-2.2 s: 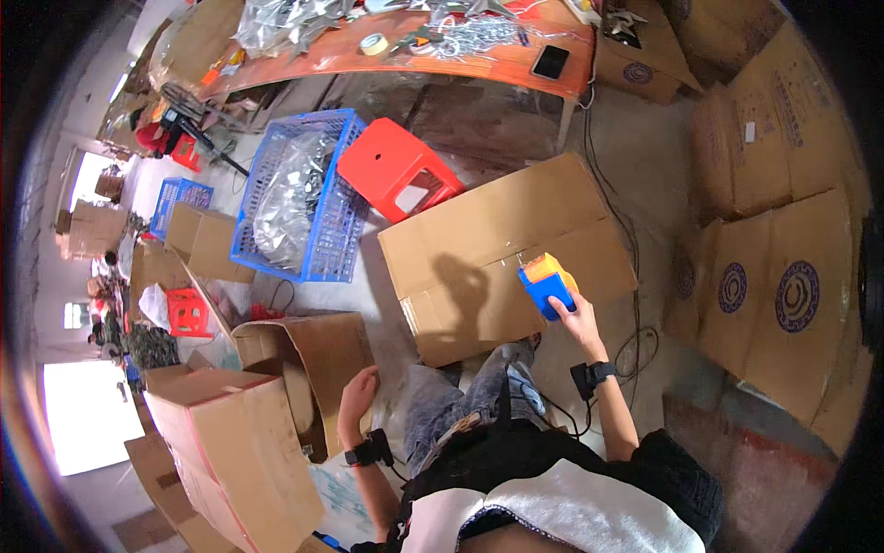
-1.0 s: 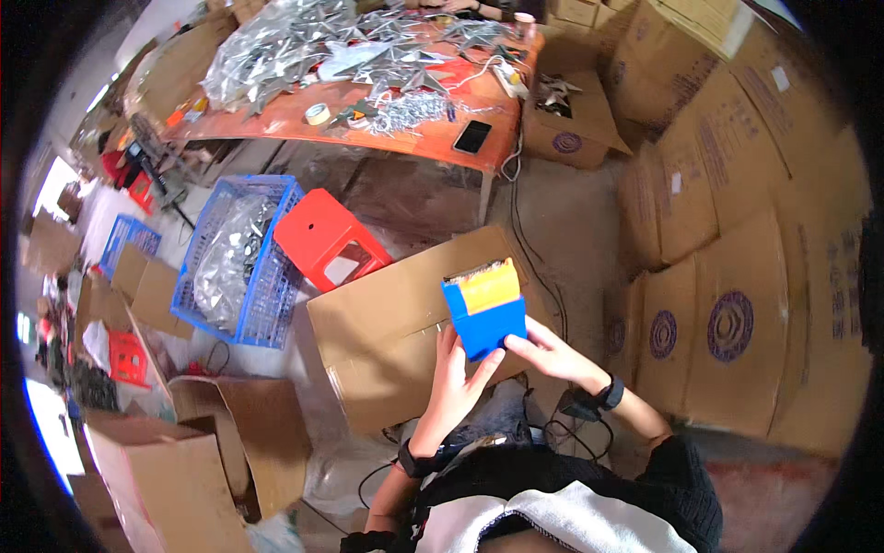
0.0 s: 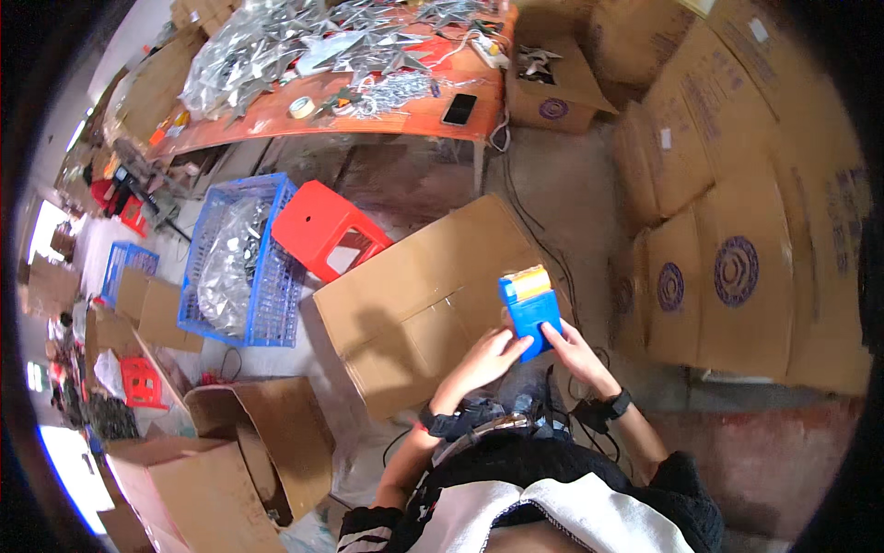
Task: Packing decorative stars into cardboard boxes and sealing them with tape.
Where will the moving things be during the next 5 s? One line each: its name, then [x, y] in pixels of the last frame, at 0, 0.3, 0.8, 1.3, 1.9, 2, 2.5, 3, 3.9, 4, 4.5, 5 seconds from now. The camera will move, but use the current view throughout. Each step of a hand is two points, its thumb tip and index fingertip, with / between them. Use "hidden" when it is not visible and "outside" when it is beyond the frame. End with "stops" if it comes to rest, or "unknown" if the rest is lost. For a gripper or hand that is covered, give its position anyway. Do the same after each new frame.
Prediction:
blue and orange tape dispenser: [530, 311] [507, 331] [516, 309] [561, 268] [535, 267] [523, 253] [490, 229] [496, 247] [498, 246] [497, 245] [499, 245] [503, 251]
left hand: [524, 340]/[519, 338] [455, 285]/[453, 278] [490, 285]/[484, 280] [518, 258]/[513, 260] [486, 261]/[481, 262] [477, 243]/[475, 244] [465, 224]/[462, 225] [466, 230]/[462, 229] [460, 221]/[451, 215] [458, 225]/[454, 220] [462, 235]/[455, 230] [476, 229]/[473, 235]
right hand: [545, 327]/[532, 322] [520, 352]/[511, 339] [535, 328]/[527, 316] [585, 273]/[567, 269] [552, 276]/[538, 272] [540, 261]/[528, 260] [497, 228]/[494, 237] [501, 249]/[500, 258] [501, 245]/[506, 251] [501, 244]/[506, 251] [502, 245]/[505, 250] [507, 252]/[509, 257]

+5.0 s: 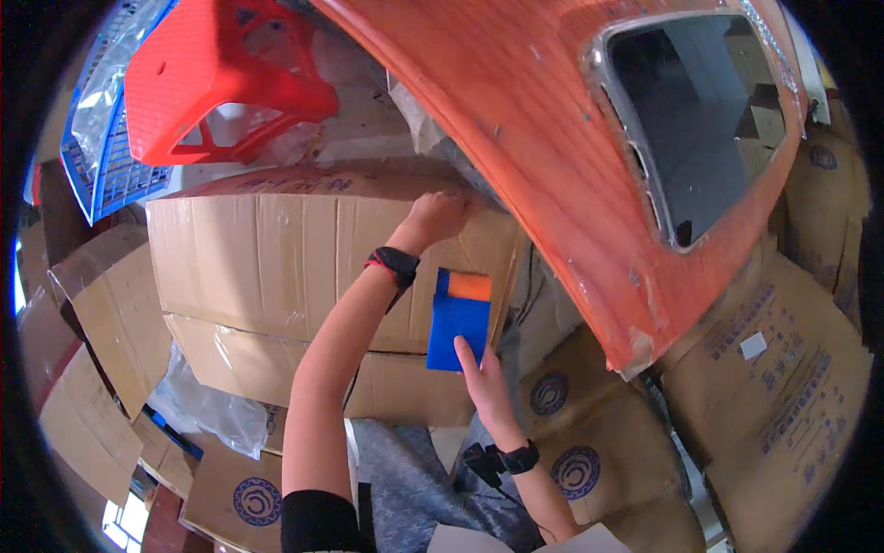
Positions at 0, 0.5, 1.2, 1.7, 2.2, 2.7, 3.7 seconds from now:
blue and orange tape dispenser: [460, 319] [440, 372] [435, 376] [430, 423] [444, 414] [444, 412] [428, 446]
left hand: [466, 209]/[457, 211] [472, 213]/[461, 200] [447, 293]/[452, 238] [444, 291]/[450, 236] [457, 264]/[451, 222] [437, 276]/[428, 239] [416, 352]/[417, 327]
right hand: [460, 342]/[462, 330] [444, 393]/[447, 382] [436, 395]/[433, 391] [432, 446]/[430, 434] [446, 433]/[442, 422] [438, 436]/[437, 425] [428, 465]/[426, 453]

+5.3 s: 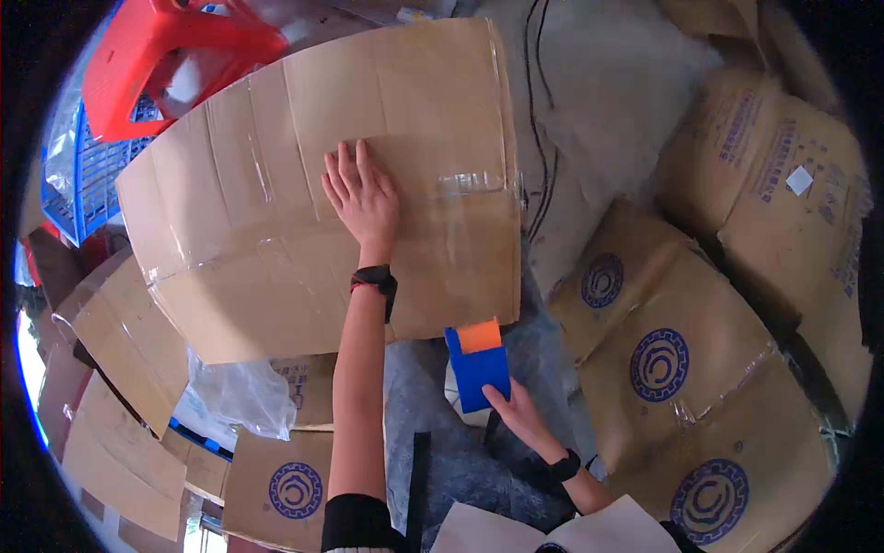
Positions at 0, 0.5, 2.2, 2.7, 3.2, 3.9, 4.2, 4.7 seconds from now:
blue and orange tape dispenser: [478, 364] [472, 361] [478, 375] [471, 381] [460, 413] [462, 395] [459, 374] [450, 354]
left hand: [373, 169]/[362, 142] [376, 172]/[362, 143] [386, 166]/[395, 132] stops
right hand: [486, 387]/[482, 375] [477, 386]/[474, 376] [481, 399]/[480, 386] [472, 407]/[472, 392] [470, 436]/[475, 415] [469, 413]/[474, 398] [464, 388]/[473, 371] [454, 358]/[463, 353]

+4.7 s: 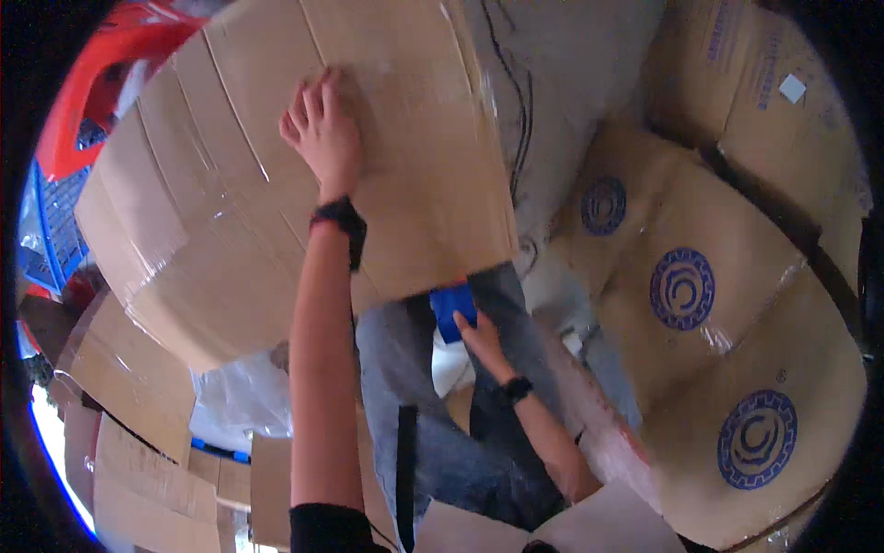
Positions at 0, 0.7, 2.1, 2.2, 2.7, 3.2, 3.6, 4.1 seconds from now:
blue and orange tape dispenser: [453, 310] [459, 309] [550, 259] [564, 255] [577, 264] [577, 256] [590, 242] [601, 224]
left hand: [337, 104]/[339, 71] [341, 112]/[344, 73] [364, 56]/[351, 22] [379, 37]/[359, 5] [385, 86]/[364, 53] [374, 76]/[356, 43] [335, 81]/[306, 58] [407, 54]/[371, 25]
right hand: [458, 313]/[468, 306] [462, 309]/[457, 314] [557, 266]/[545, 264] [572, 265]/[559, 263] [586, 274]/[576, 272] [586, 266]/[576, 263] [603, 251]/[588, 250] [616, 237]/[599, 241]

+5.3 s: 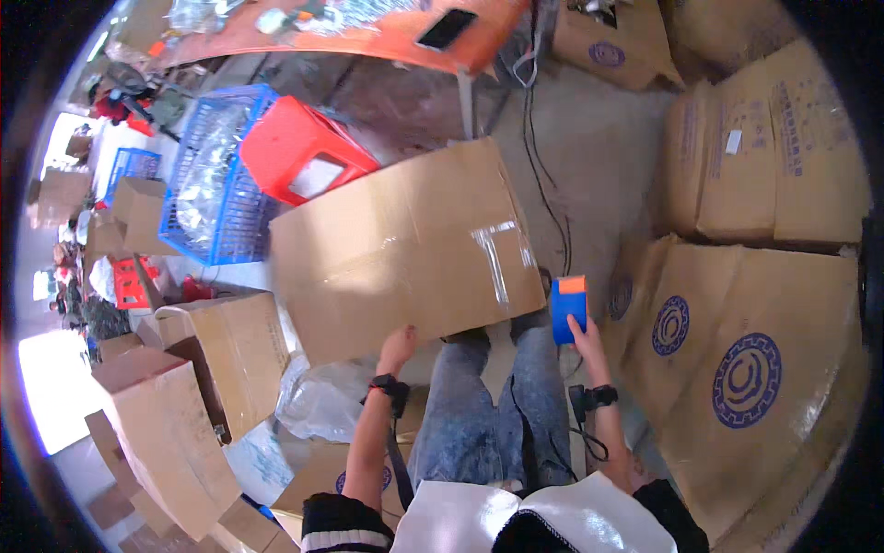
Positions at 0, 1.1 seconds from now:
blue and orange tape dispenser: [568, 308] [402, 396]
left hand: [411, 333]/[410, 333] [310, 406]/[322, 377]
right hand: [567, 317]/[569, 312] [445, 416]/[419, 388]

